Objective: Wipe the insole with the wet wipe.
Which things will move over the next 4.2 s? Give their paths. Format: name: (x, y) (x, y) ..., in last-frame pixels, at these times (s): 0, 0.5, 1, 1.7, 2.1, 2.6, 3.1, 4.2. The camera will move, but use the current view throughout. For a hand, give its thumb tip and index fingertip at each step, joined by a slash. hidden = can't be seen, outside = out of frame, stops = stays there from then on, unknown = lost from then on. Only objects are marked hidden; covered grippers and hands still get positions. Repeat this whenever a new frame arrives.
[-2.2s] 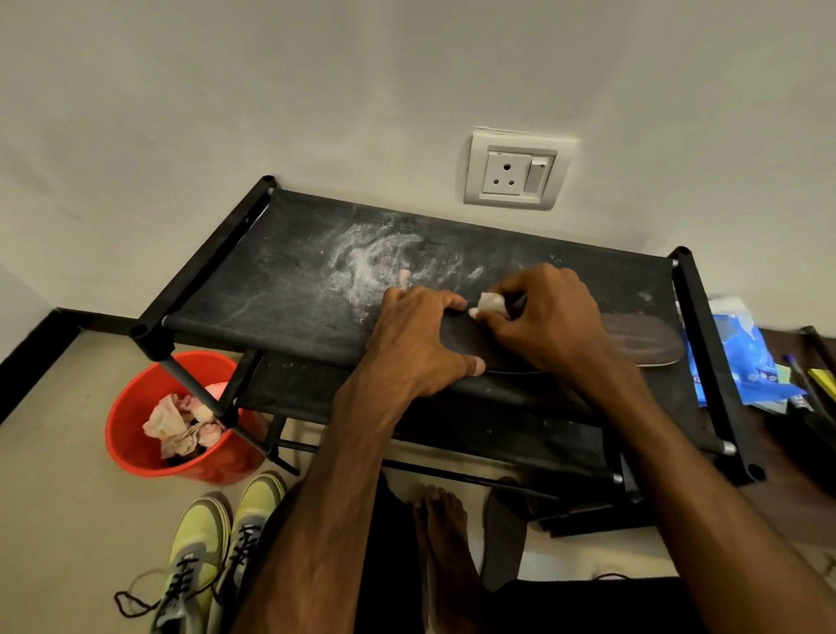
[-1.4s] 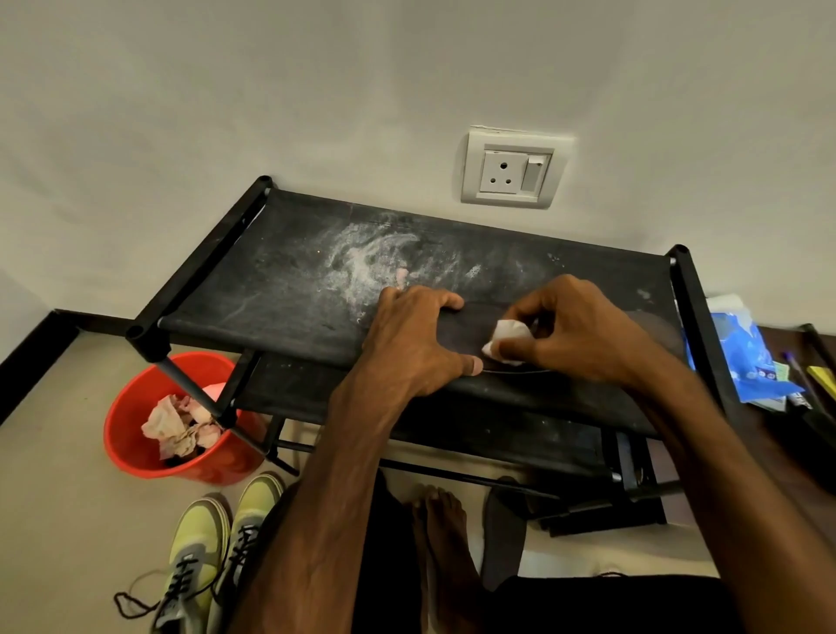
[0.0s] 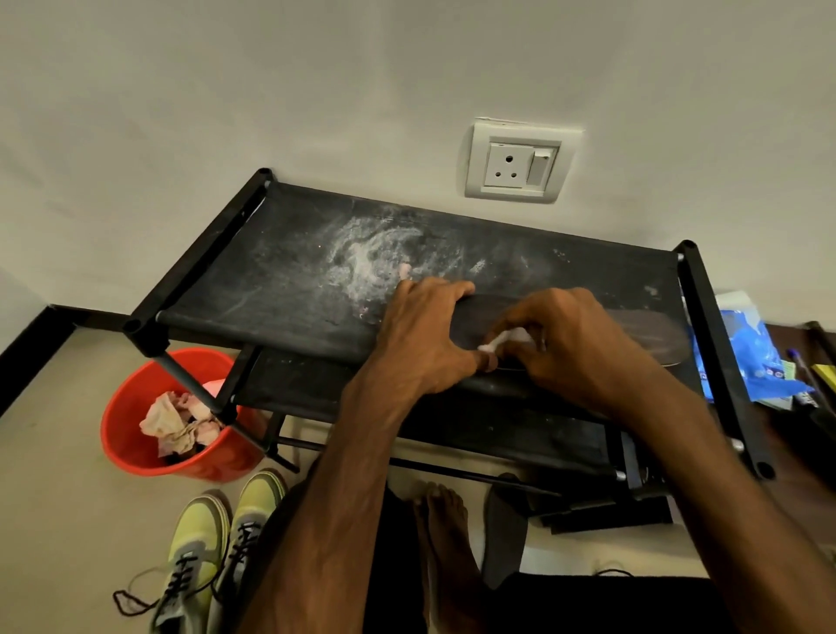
crumpled white wet wipe: (509, 341) (504, 325) (492, 298) (489, 310) (517, 343) (567, 294) (556, 306) (524, 296)
dark grey insole: (546, 335) (543, 335) (542, 330) (545, 332) (543, 331) (547, 329) (558, 334) (525, 335)
left hand: (500, 360)/(471, 279) (500, 357)/(469, 280) (500, 356)/(472, 283) (502, 364)/(479, 293) (499, 361)/(474, 281) (509, 367)/(478, 280) (531, 370)/(518, 278) (503, 371)/(489, 291)
right hand: (503, 344)/(486, 341) (491, 332)/(492, 327) (489, 300)/(487, 290) (477, 313)/(482, 307) (500, 348)/(496, 339) (549, 292)/(553, 287) (542, 305)/(544, 297) (530, 293)/(512, 288)

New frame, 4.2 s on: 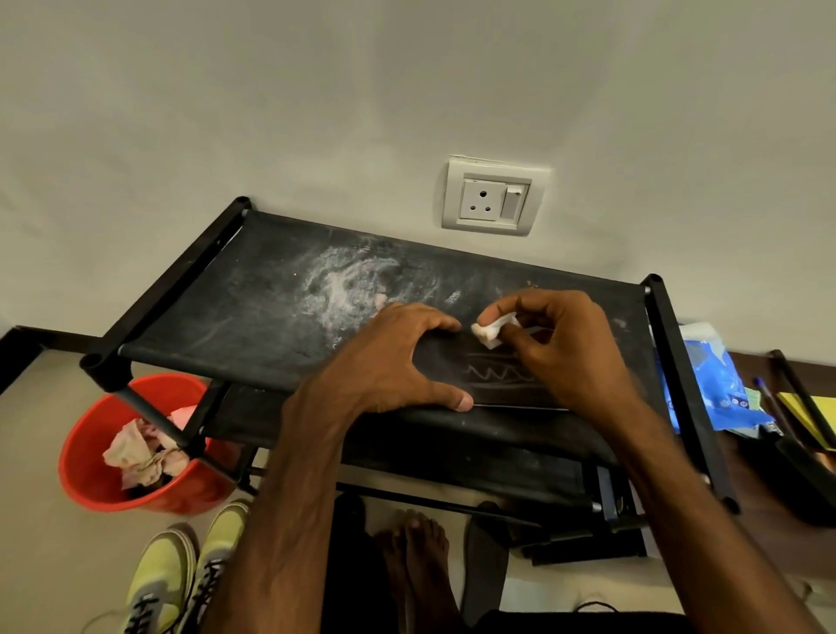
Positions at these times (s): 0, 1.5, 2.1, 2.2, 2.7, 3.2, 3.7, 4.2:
crumpled white wet wipe: (495, 329) (471, 357) (487, 382) (478, 358) (486, 382) (471, 342) (479, 339) (489, 385)
right hand: (501, 326)/(483, 321) (462, 363)/(464, 349) (478, 394)/(476, 382) (469, 366)/(468, 349) (477, 397)/(475, 389) (458, 348)/(463, 340) (466, 347)/(472, 335) (477, 397)/(479, 386)

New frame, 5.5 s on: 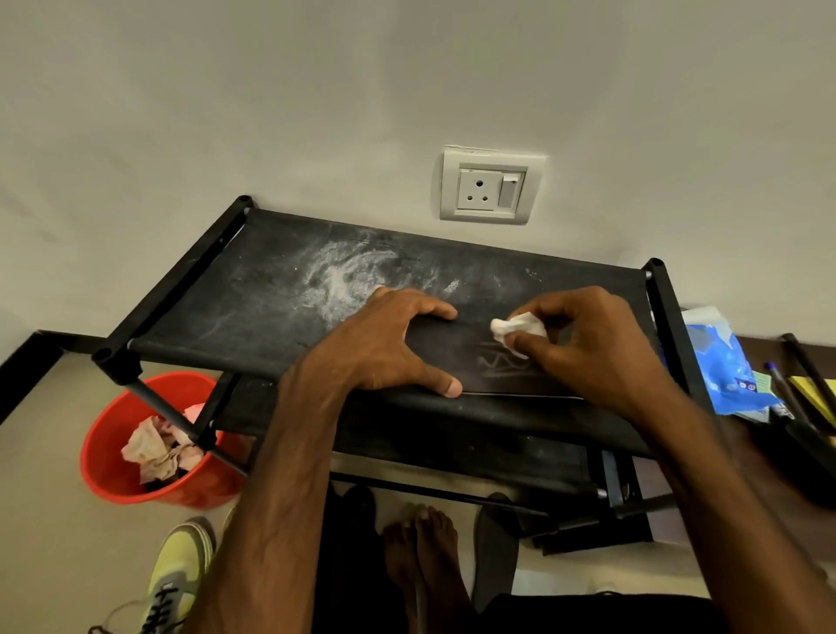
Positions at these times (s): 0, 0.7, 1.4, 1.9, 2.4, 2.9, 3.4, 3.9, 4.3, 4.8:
crumpled white wet wipe: (519, 329) (478, 331) (476, 322) (470, 329) (490, 372) (485, 346) (481, 321) (471, 347) (531, 312) (523, 317)
left hand: (462, 389)/(460, 308) (474, 389)/(465, 315) (477, 388)/(463, 318) (478, 390)/(465, 317) (474, 389)/(462, 314) (475, 388)/(461, 314) (476, 387)/(463, 317) (481, 394)/(465, 319) (475, 385)/(465, 309) (497, 387)/(487, 306)
right hand: (509, 336)/(507, 319) (465, 338)/(472, 332) (471, 329)/(471, 317) (466, 334)/(467, 321) (477, 384)/(478, 371) (478, 353)/(478, 346) (482, 326)/(480, 313) (465, 353)/(464, 342) (524, 317)/(520, 306) (513, 321)/(508, 311)

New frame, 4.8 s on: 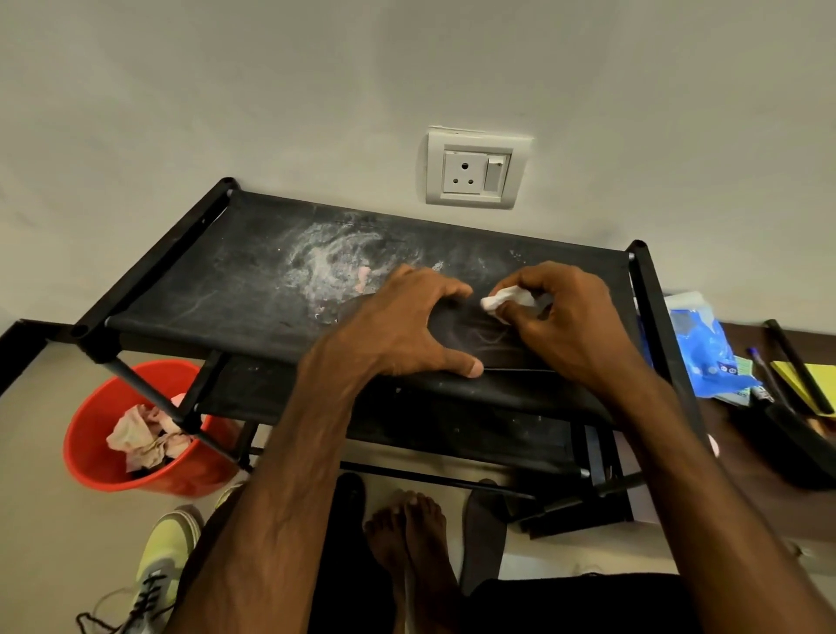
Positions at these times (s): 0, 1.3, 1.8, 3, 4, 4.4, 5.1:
crumpled white wet wipe: (507, 299) (459, 306) (460, 309) (477, 322) (503, 322) (457, 336) (440, 319)
dark grey insole: (470, 335) (460, 340) (460, 339) (451, 336) stops
left hand: (480, 368)/(471, 288) (458, 371)/(450, 306) (461, 371)/(450, 307) (447, 370)/(431, 296) (447, 368)/(431, 295) (448, 369)/(433, 296) (457, 370)/(442, 306)
right hand: (497, 303)/(492, 293) (459, 313)/(457, 306) (458, 313)/(459, 300) (474, 331)/(459, 333) (504, 325)/(492, 318) (460, 340)/(448, 337) (429, 324)/(430, 321)

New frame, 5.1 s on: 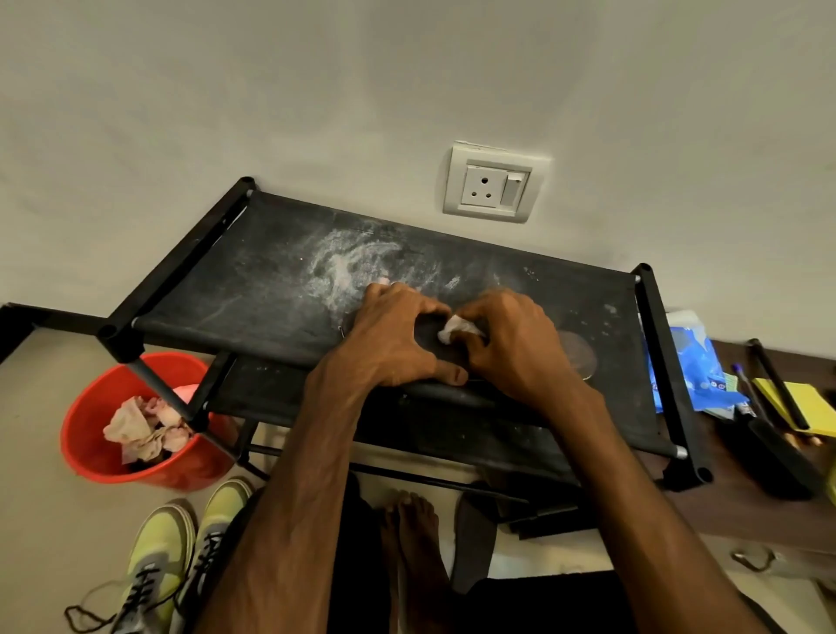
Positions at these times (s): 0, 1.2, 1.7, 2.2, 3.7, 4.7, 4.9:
crumpled white wet wipe: (458, 328) (536, 339) (568, 335) (580, 333) (491, 342) (546, 346) (531, 350)
left hand: (476, 378)/(459, 315) (509, 365)/(493, 292) (508, 369)/(501, 309) (515, 370)/(497, 302) (488, 370)/(494, 312) (515, 374)/(491, 302) (511, 375)/(489, 303)
right hand: (449, 332)/(448, 329) (545, 339)/(514, 336) (581, 321)/(555, 324) (571, 340)/(567, 314) (489, 349)/(474, 345) (528, 345)/(527, 339) (517, 353)/(511, 352)

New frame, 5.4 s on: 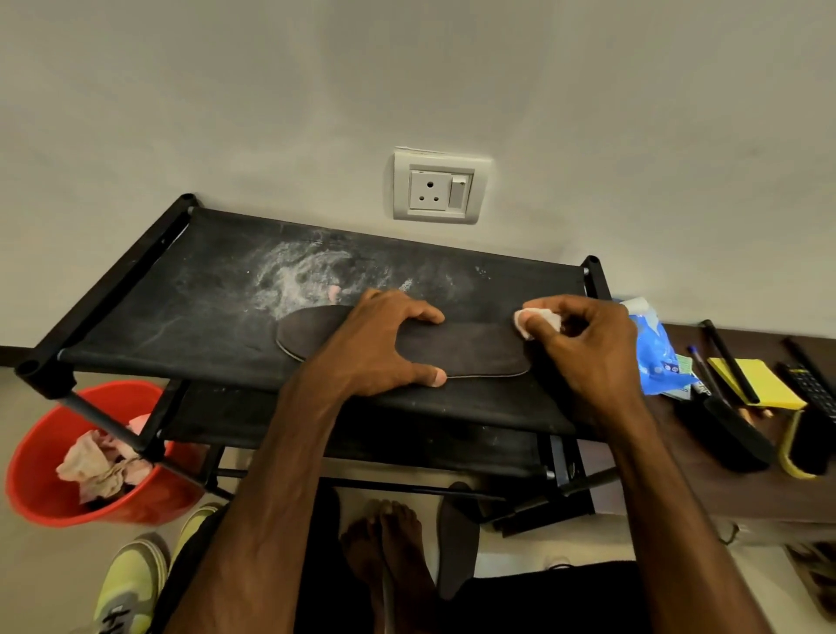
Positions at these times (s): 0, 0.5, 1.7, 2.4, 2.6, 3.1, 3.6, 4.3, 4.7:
crumpled white wet wipe: (537, 320) (500, 338) (501, 348) (515, 329) (523, 361) (527, 339) (518, 346) (489, 334) (513, 325)
left hand: (445, 376)/(445, 313) (483, 378)/(471, 315) (482, 379)/(470, 319) (482, 378)/(472, 320) (483, 379)/(471, 319) (482, 378)/(472, 319) (483, 379)/(473, 320) (483, 379)/(473, 320) (420, 376)/(406, 314)
right hand: (525, 313)/(529, 309) (490, 336)/(487, 324) (495, 347)/(481, 338) (503, 330)/(502, 326) (509, 364)/(507, 360) (514, 335)/(513, 337) (508, 345)/(501, 340) (480, 335)/(471, 329) (504, 322)/(495, 320)

